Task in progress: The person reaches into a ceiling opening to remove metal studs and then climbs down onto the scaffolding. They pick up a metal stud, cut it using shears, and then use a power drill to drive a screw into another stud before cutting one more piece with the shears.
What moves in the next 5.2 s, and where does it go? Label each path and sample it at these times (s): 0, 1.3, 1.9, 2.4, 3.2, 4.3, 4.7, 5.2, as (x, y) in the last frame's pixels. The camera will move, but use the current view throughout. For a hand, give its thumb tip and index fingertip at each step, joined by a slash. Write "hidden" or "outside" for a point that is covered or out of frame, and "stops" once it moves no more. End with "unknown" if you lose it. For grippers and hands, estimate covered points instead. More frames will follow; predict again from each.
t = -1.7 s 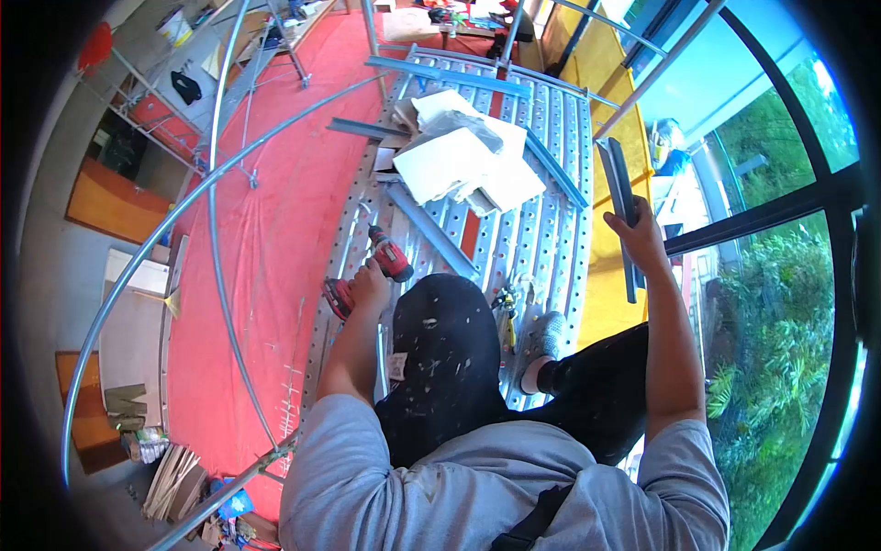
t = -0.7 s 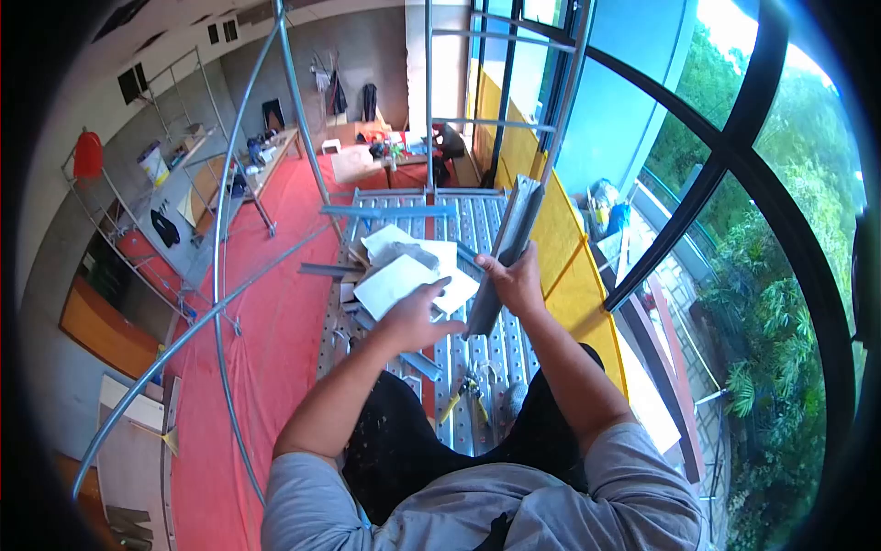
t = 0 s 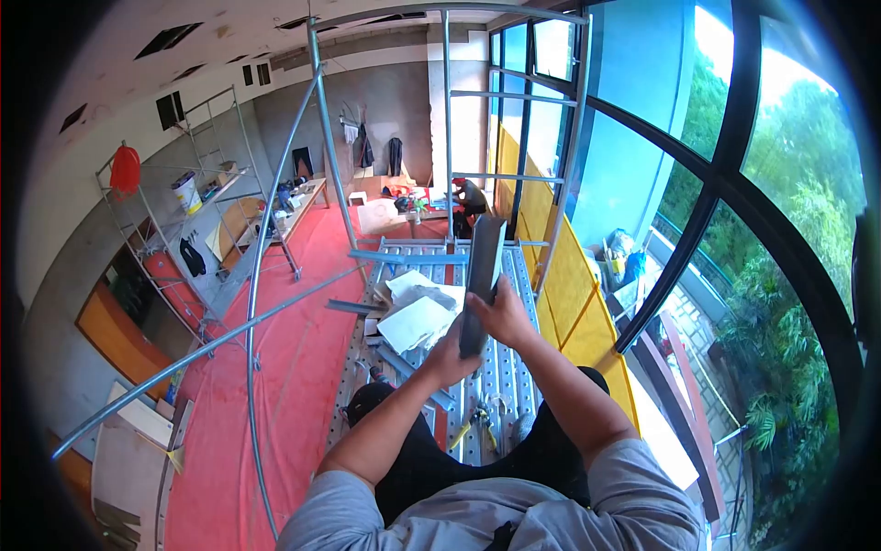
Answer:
short grey metal stud: (480, 287) (478, 249) (506, 260) (517, 264) (487, 238) (515, 259) (536, 281) (533, 284)
left hand: (478, 358)/(468, 312) (421, 322)/(434, 326) (421, 321)/(438, 328) (423, 324)/(437, 332) (434, 335)/(439, 346) (436, 354)/(432, 361) (438, 348)/(427, 349) (495, 424)/(465, 414)
right hand: (469, 297)/(491, 289) (478, 238)/(475, 230) (500, 263)/(497, 253) (528, 254)/(518, 251) (525, 194)/(486, 196) (540, 224)/(514, 231) (544, 255)/(531, 266) (528, 278)/(528, 285)

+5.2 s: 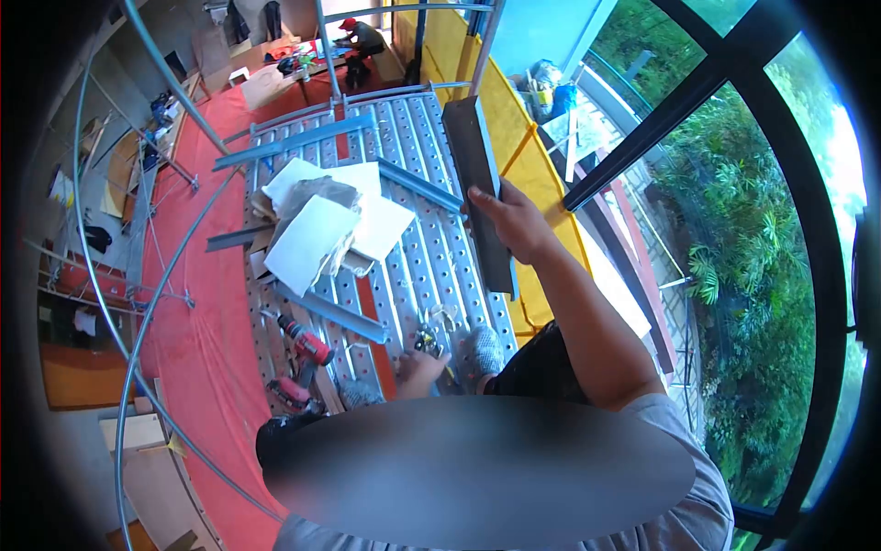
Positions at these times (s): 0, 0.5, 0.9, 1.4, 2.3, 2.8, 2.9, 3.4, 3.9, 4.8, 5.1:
short grey metal stud: (480, 196) (497, 192) (495, 191) (463, 221) (450, 221) (457, 228) (457, 229) (460, 232) (454, 232) stops
yellow-handled tin snips: (425, 342) (420, 347) (427, 325) (379, 263) (390, 267) (390, 273) (392, 274) (397, 275) stops
left hand: (447, 357)/(407, 347) (447, 364)/(401, 344) (435, 330)/(437, 335) (408, 347)/(377, 294) (407, 358)/(382, 307) (403, 359)/(378, 307) (404, 360)/(380, 309) (408, 364)/(383, 309) (410, 361)/(387, 313) (414, 352)/(386, 311) (411, 352)/(388, 313)
right hand: (471, 189)/(469, 195) (485, 195)/(490, 197) (479, 189)/(483, 188) (444, 232)/(453, 224) (443, 247)/(451, 227) (464, 256)/(468, 230) (466, 259)/(467, 233) (468, 262)/(470, 231) (470, 257)/(470, 231) stops

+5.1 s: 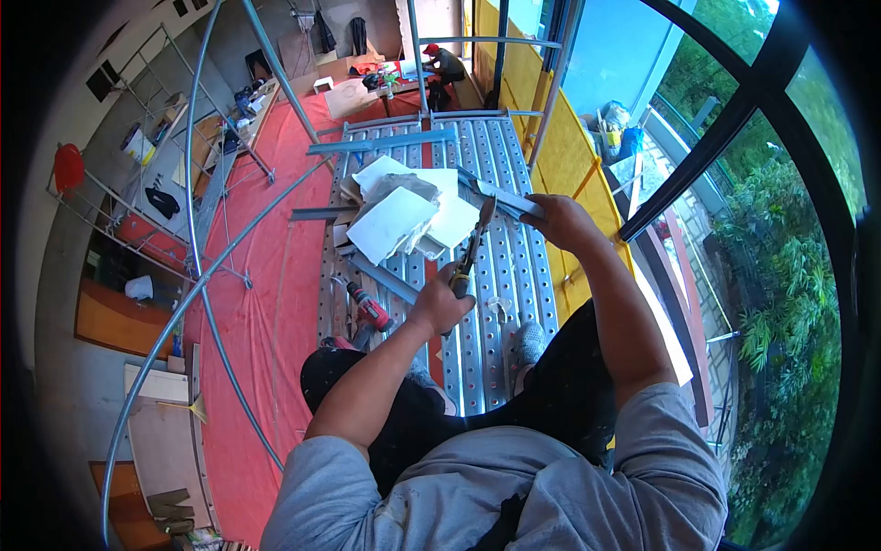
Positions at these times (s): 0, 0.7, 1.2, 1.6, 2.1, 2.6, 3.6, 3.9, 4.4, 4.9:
short grey metal stud: (513, 201) (507, 204) (511, 203) (511, 197) (501, 202) (499, 200) (498, 199) (493, 203) (511, 207) (556, 188)
yellow-handled tin snips: (471, 249) (463, 247) (469, 245) (462, 241) (450, 243) (451, 239) (459, 241) (449, 243) (463, 249) (457, 304)
left hand: (470, 298)/(457, 264) (464, 292)/(449, 266) (469, 284)/(453, 265) (460, 281)/(446, 257) (443, 287)/(428, 252) (448, 289)/(431, 263) (461, 294)/(437, 258) (453, 294)/(430, 250) (465, 309)/(438, 247) (460, 368)/(457, 305)
right hand: (526, 219)/(526, 203) (513, 231)/(521, 221) (517, 227)/(523, 219) (514, 216)/(523, 208) (506, 222)/(514, 212) (504, 214)/(510, 199) (497, 214)/(508, 206) (486, 221)/(500, 206) (494, 228)/(501, 213) (575, 176)/(558, 157)

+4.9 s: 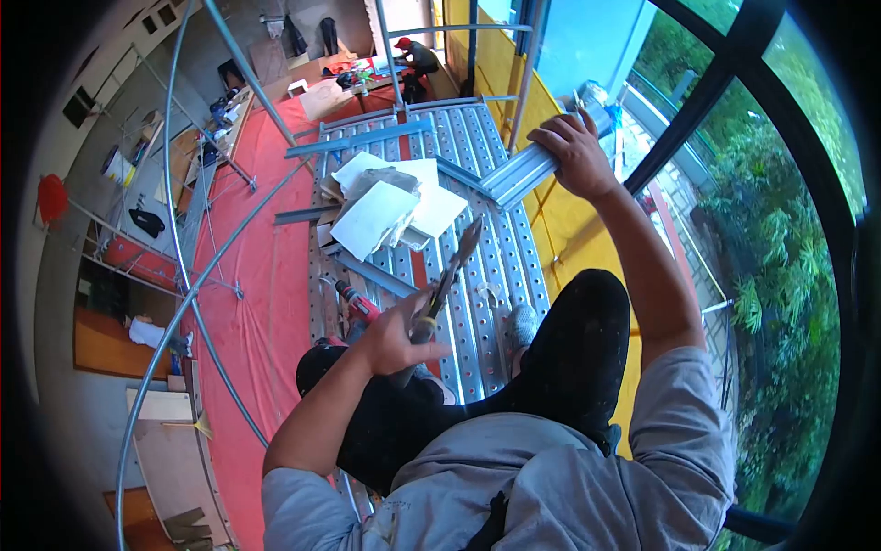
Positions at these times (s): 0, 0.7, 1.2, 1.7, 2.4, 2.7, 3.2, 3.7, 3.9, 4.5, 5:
short grey metal stud: (533, 165) (540, 160) (535, 173) (528, 180) (519, 196) (496, 210) (489, 210) (494, 207) (500, 212) (506, 216) (516, 205)
yellow-handled tin snips: (442, 289) (459, 326) (458, 336) (451, 338) (435, 337) (402, 341) (398, 343) (401, 338) (406, 334) (414, 337) (416, 314)
left hand: (451, 354)/(443, 291) (455, 391)/(447, 330) (456, 399)/(448, 341) (441, 399)/(437, 337) (421, 400)/(413, 342) (382, 401)/(384, 346) (382, 402)/(375, 350) (382, 387)/(374, 347) (391, 376)/(381, 345) (395, 380)/(389, 343) (394, 359)/(385, 325)
right hand: (552, 152)/(532, 135) (540, 148)/(512, 149) (536, 162)/(503, 165) (529, 168)/(495, 178) (519, 186)/(490, 187) (495, 204)/(469, 197) (487, 205)/(460, 202) (487, 205)/(460, 203) (497, 210)/(473, 206) (502, 214)/(481, 210) (519, 201)/(500, 191)

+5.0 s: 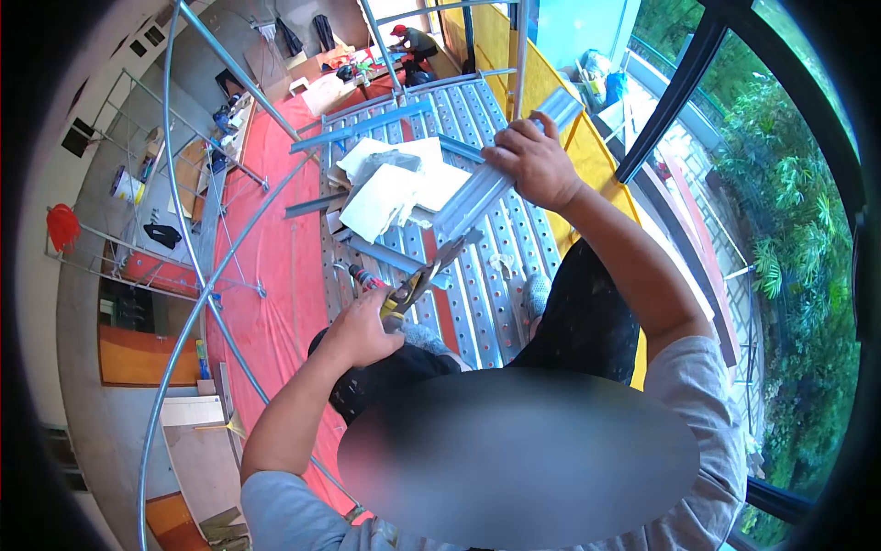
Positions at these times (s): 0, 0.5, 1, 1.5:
short grey metal stud: (505, 165) (500, 161) (506, 165) (461, 160)
yellow-handled tin snips: (417, 284) (426, 268) (414, 248) (435, 246)
left hand: (398, 330)/(388, 298) (434, 329)/(426, 288) (418, 301)/(395, 267) (449, 302)/(465, 272)
right hand: (508, 161)/(488, 153) (502, 172)/(498, 140) (503, 177)/(502, 144) (466, 195)/(483, 165)

